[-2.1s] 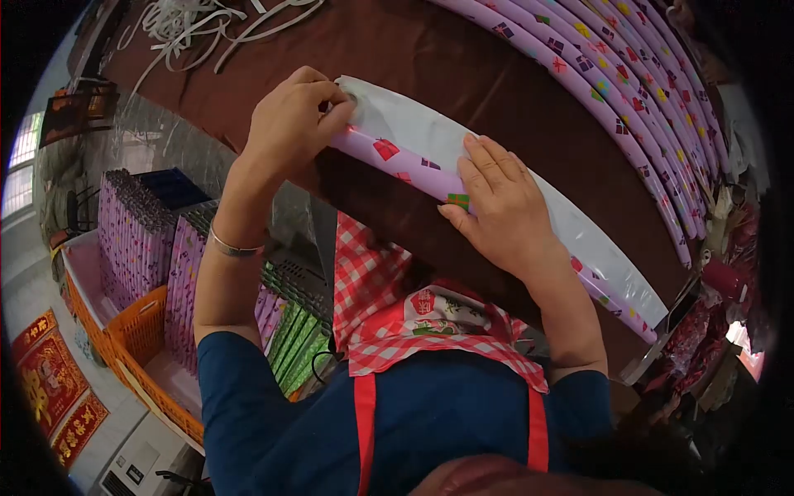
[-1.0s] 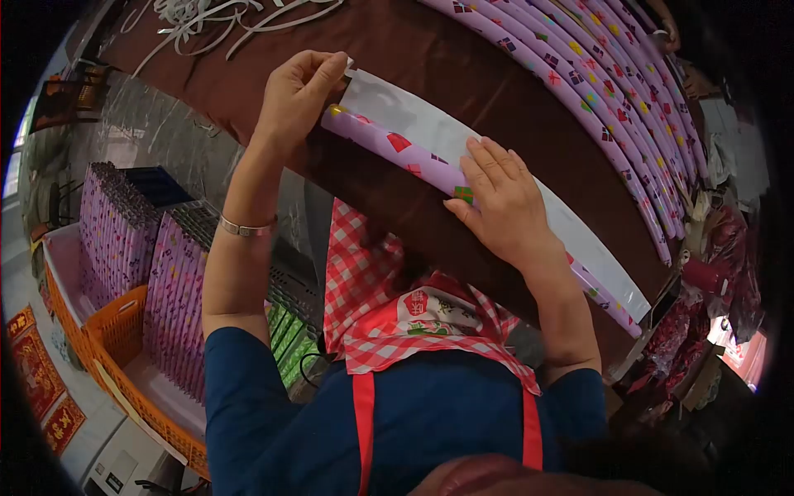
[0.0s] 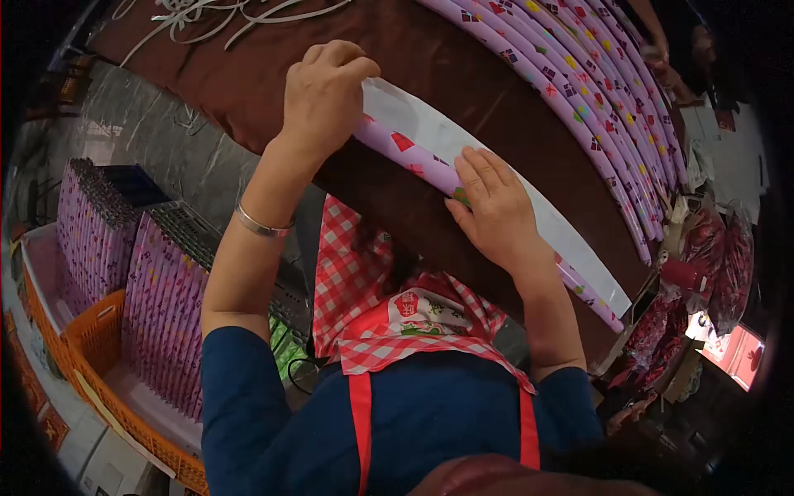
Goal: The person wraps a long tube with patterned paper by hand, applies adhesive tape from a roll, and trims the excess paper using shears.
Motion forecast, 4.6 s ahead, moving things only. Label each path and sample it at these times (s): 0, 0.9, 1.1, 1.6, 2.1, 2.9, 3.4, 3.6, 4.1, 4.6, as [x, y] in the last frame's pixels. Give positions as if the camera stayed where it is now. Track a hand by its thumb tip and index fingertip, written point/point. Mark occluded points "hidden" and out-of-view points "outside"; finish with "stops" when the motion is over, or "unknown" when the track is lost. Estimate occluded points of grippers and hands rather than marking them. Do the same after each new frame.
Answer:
tube with purple patterned wrapping paper: [452, 179] [459, 187] [460, 186] [456, 183] [479, 182] [476, 182] [465, 185] [466, 185] [546, 233] [537, 226]
small white tape roll: hidden [342, 84] [339, 82] [337, 81] [360, 101] [390, 87] [425, 107] [429, 107] [399, 97] [352, 49]
left hand: [360, 78]/[369, 73] [346, 88]/[329, 62] [351, 92]/[334, 60] [349, 84]/[344, 66] [359, 67]/[361, 66] [363, 75]/[357, 41] [371, 74]/[365, 45] [372, 75]/[368, 49] [403, 108]/[413, 71] [366, 48]/[367, 48]
right hand: [453, 203]/[459, 162] [450, 204]/[460, 163] [450, 205]/[460, 162] [442, 201]/[459, 161] [367, 122]/[377, 87] [395, 98]/[399, 88] [417, 120]/[431, 113] [423, 118]/[436, 110] [402, 116]/[423, 98] [451, 177]/[471, 157]

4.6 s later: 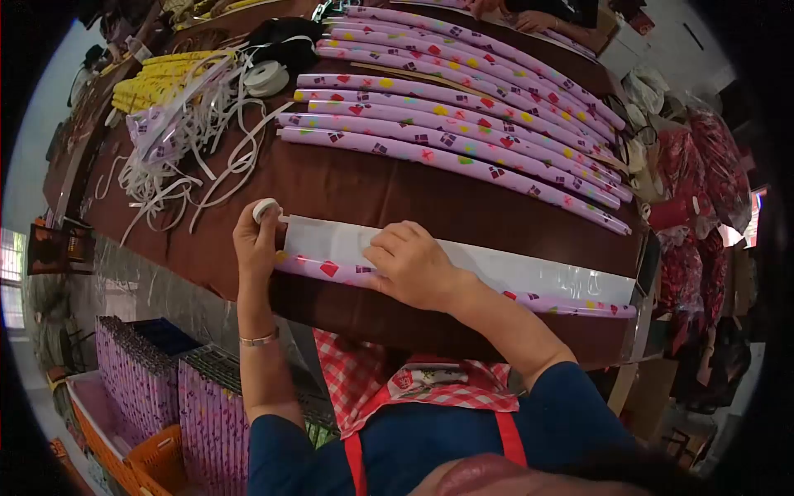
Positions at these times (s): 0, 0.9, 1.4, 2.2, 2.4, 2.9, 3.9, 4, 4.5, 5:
tube with purple patterned wrapping paper: [457, 283] [414, 278] [369, 253] [382, 246] [382, 243] [364, 251] [362, 263] [368, 272] [405, 275] [406, 302]
small white tape roll: [266, 211] [255, 206] stops
teal-handled shears: hidden hidden hidden [308, 8] [308, 8] [308, 8] [360, 47] [370, 56] [420, 237] [422, 268]
left hand: [271, 209]/[274, 206] [242, 203]/[244, 193] [320, 258]/[314, 232] [322, 289]/[335, 264] [323, 285]/[342, 267] [327, 289]/[342, 268] [325, 278]/[335, 262] [327, 280]/[334, 266] [330, 281]/[335, 262] [360, 312]/[365, 294]
right hand: [365, 280]/[372, 259] [377, 288]/[379, 269] [366, 275]/[364, 254] [355, 7]/[350, 1] [358, 10]/[349, 3] [365, 12]/[347, 1] outside [363, 39]/[358, 15] [423, 267]/[426, 228] [425, 296]/[427, 260]

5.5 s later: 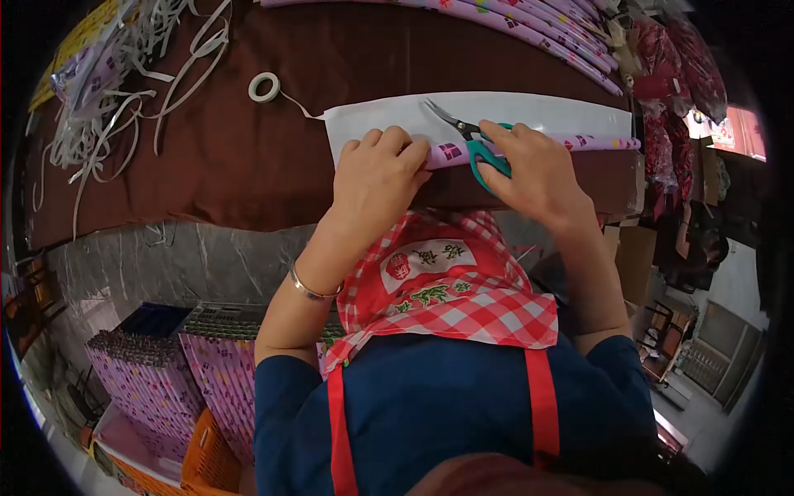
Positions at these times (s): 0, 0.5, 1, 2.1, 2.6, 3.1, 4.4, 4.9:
teal-handled shears: [473, 136] [470, 134] [466, 131] [460, 129] [467, 111] [458, 116] [429, 128] [427, 126]
left hand: [420, 175]/[425, 147] [420, 173]/[420, 155] [421, 170]/[421, 151] [418, 172]/[419, 151] [419, 171]/[418, 153] [419, 172]/[421, 149] [402, 157]/[399, 146] [356, 110]/[362, 100]
right hand: [488, 163]/[488, 125] [483, 160]/[486, 126] [477, 156]/[481, 124] [470, 153]/[474, 126] [485, 133]/[485, 99] [479, 144]/[477, 99] [441, 152]/[452, 114] [438, 151]/[457, 127]

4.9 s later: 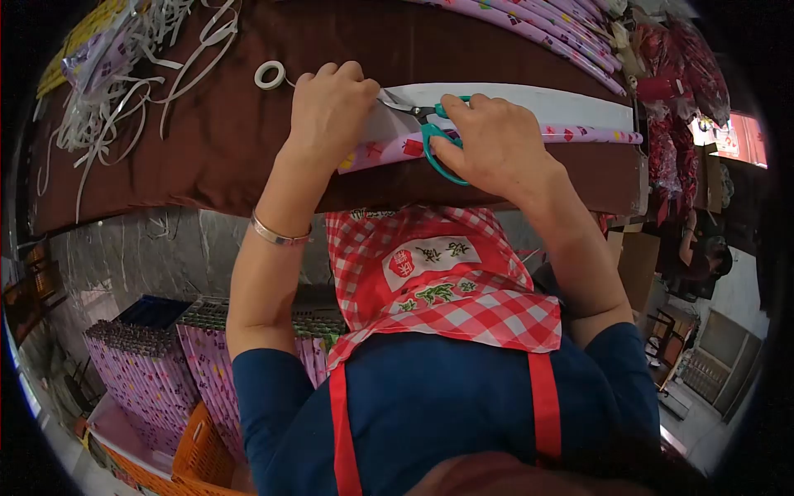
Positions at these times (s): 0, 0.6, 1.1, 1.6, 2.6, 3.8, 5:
tube with purple patterned wrapping paper: [459, 139] [462, 140] [459, 137] [460, 136] [438, 142] [442, 131] [449, 124]
teal-handled shears: [428, 118] [429, 117] [428, 112] [421, 107] [422, 93] [424, 52] [401, 49]
left hand: [358, 100]/[364, 91] [354, 100]/[360, 95] [371, 121]/[359, 117] [373, 122]/[361, 118] [363, 130]/[353, 134] [353, 120]/[343, 111] [394, 159]/[391, 126]
right hand: [438, 139]/[458, 117] [440, 139]/[454, 108] [439, 136]/[453, 99] [433, 129]/[449, 107] [440, 110]/[439, 77] [402, 83]/[414, 34] [425, 67]/[394, 20]

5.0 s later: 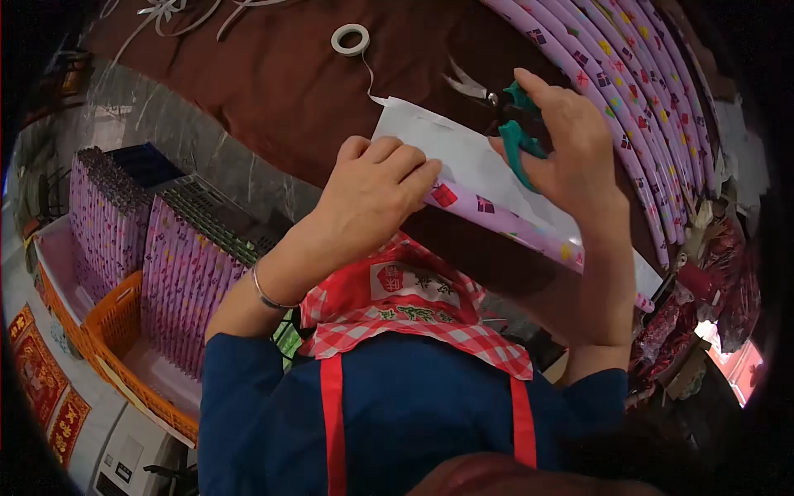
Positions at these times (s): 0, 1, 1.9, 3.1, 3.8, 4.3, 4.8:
tube with purple patterned wrapping paper: [490, 208] [455, 196] [459, 189] [462, 192] [456, 187] stops
teal-handled shears: [501, 105] [441, 61] stops
left hand: [418, 202]/[435, 172] [417, 204]/[414, 199] [421, 203]/[425, 194] [422, 200]/[426, 191] [419, 195]/[421, 179] [420, 196]/[423, 179] [418, 191]/[413, 180]
right hand: [511, 138]/[516, 74] [494, 38]/[431, 23] [487, 40]/[429, 28] [491, 43]/[437, 28] [488, 43]/[436, 27] stops

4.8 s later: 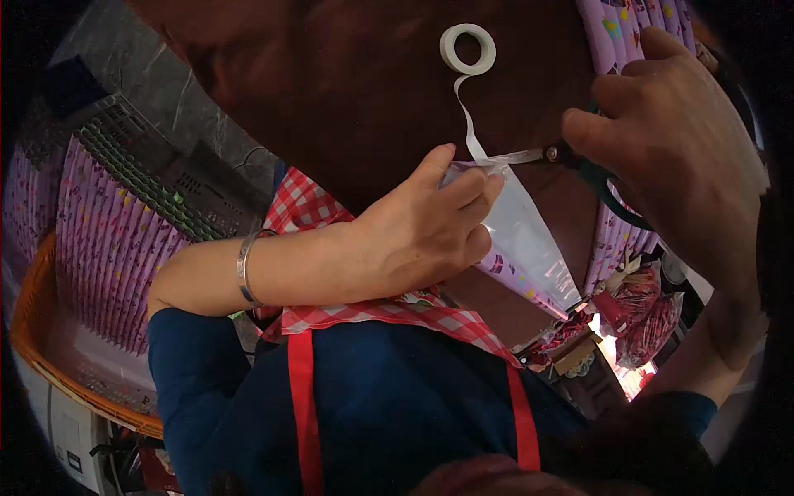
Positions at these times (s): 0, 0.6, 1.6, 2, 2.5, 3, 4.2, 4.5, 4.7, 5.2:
tube with purple patterned wrapping paper: [504, 260] [500, 243] [500, 237] [500, 237] [501, 239] [502, 240] [500, 244] [500, 246] [499, 248] [509, 247]
teal-handled shears: [564, 155] [571, 154] [610, 152] [592, 154] [592, 166] [585, 175] [567, 172] [566, 171] [568, 167] [627, 119]
left hand: [460, 245]/[455, 228] [448, 238]/[464, 204] [443, 232]/[467, 182] [448, 233]/[464, 188] [451, 231]/[463, 189] [453, 231]/[468, 189] [457, 234]/[468, 195] [451, 233]/[471, 195] [450, 231]/[471, 195] [453, 229]/[477, 188]
right hand: [615, 166]/[598, 127] [612, 172]/[600, 135] [636, 197]/[629, 130] [646, 190]/[633, 132] [653, 195]/[640, 148] [653, 197]/[642, 170] [626, 171]/[615, 158] [618, 169]/[598, 135] [607, 160]/[578, 112] [636, 169]/[641, 101]

